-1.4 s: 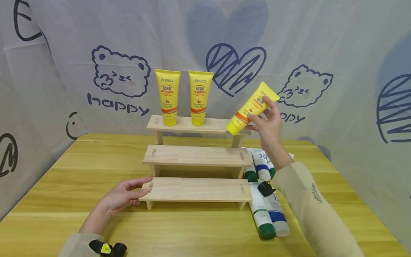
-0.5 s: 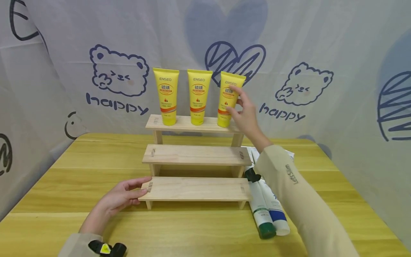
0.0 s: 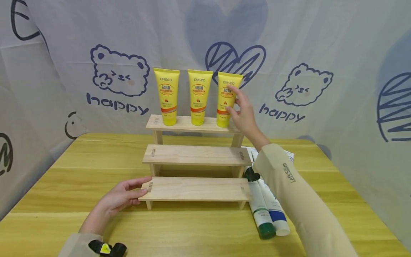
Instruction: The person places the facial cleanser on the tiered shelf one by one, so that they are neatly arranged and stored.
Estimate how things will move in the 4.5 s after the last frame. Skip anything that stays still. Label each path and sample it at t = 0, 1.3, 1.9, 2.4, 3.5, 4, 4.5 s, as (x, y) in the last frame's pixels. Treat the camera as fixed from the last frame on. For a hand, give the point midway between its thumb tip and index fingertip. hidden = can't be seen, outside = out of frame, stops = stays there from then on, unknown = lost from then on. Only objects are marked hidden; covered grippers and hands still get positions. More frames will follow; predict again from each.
right hand: (225, 98) (236, 114) (246, 128) (248, 139) (260, 173) (265, 187) (267, 192)

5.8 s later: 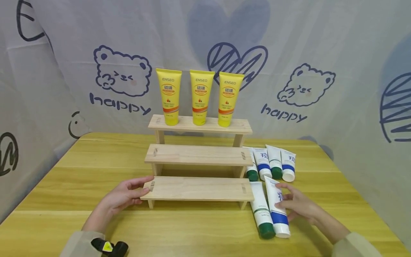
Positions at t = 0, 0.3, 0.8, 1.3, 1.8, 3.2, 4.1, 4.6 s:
white tube with blue band: (277, 208) (282, 204) (284, 194) (281, 183) (270, 170) (234, 145) (212, 136) (200, 129)
right hand: (270, 191) (273, 186) (278, 177) (278, 164) (270, 156) (240, 138) (217, 130) (206, 125)

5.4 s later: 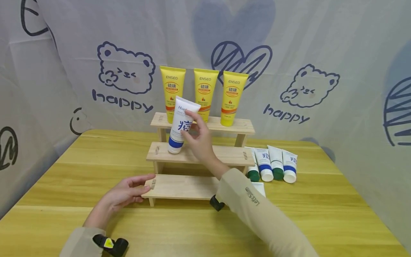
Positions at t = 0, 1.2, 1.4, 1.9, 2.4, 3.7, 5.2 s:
white tube with blue band: (181, 126) (172, 127) stops
right hand: (183, 122) (185, 132) (190, 136) (201, 144) (213, 153) (248, 174) (253, 193)

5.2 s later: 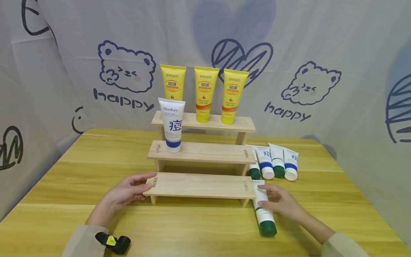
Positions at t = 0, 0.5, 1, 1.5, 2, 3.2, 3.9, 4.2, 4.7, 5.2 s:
white tube with green cap: (263, 208) (263, 208) (266, 206) (271, 202) (275, 187) (253, 148) (235, 133) (227, 129) (213, 124) (204, 125)
right hand: (254, 191) (252, 193) (256, 191) (261, 187) (266, 173) (254, 141) (236, 129) (226, 126) (211, 122) (202, 125)

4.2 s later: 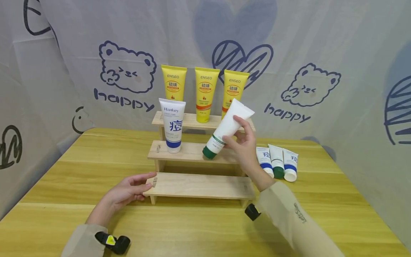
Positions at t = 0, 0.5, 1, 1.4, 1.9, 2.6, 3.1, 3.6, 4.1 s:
white tube with green cap: (227, 129) (213, 124) (204, 126) stops
right hand: (226, 126) (211, 123) (202, 125) (203, 128) (213, 136) (227, 151) (242, 160) (257, 168) (272, 165)

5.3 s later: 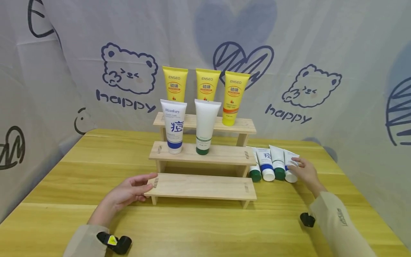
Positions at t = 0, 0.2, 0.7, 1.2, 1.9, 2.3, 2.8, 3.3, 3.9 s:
white tube with blue band: (291, 166) (291, 166) (292, 166) (294, 168) (297, 160) (296, 157) (294, 155) (282, 148) (276, 141)
right hand: (284, 160) (283, 161) (284, 162) (286, 163) (291, 158) (289, 154) (284, 150) (278, 143) (271, 138)

